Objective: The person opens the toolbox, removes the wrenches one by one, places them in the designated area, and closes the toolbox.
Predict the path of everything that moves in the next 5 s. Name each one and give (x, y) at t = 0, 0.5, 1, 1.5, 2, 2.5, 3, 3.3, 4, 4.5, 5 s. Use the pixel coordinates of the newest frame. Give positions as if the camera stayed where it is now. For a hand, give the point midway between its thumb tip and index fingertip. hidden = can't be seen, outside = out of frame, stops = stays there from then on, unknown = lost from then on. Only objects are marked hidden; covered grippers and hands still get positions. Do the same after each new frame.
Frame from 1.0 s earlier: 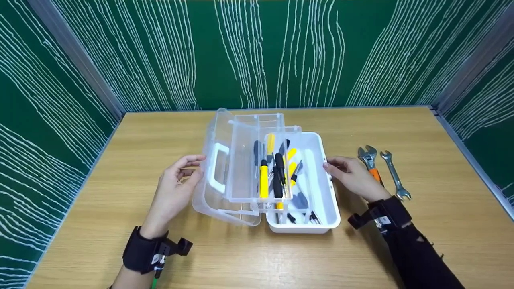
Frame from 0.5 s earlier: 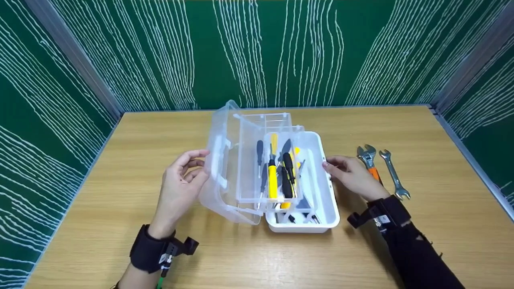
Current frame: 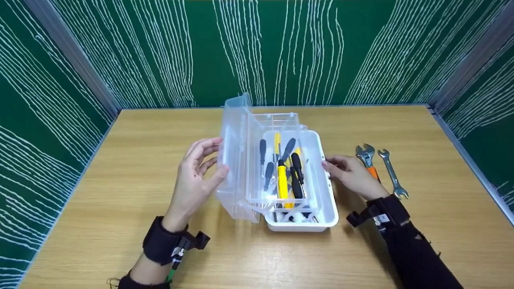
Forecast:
left hand: (235, 151) (248, 143) (264, 140) (274, 140) (281, 140) (292, 141) (307, 146) (313, 150) (326, 156) (332, 161) (339, 166)

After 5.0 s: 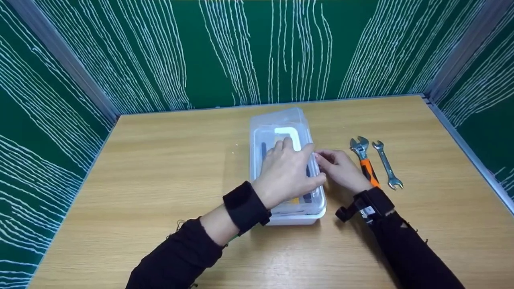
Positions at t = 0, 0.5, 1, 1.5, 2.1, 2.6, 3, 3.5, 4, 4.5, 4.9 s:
left hand: (329, 159) (334, 163) (333, 165) (284, 144) (268, 145) stops
right hand: (321, 153) (324, 151) (321, 153) (321, 152) (319, 153) (321, 155) (320, 155) (322, 155) (331, 148) (330, 150) (325, 151)

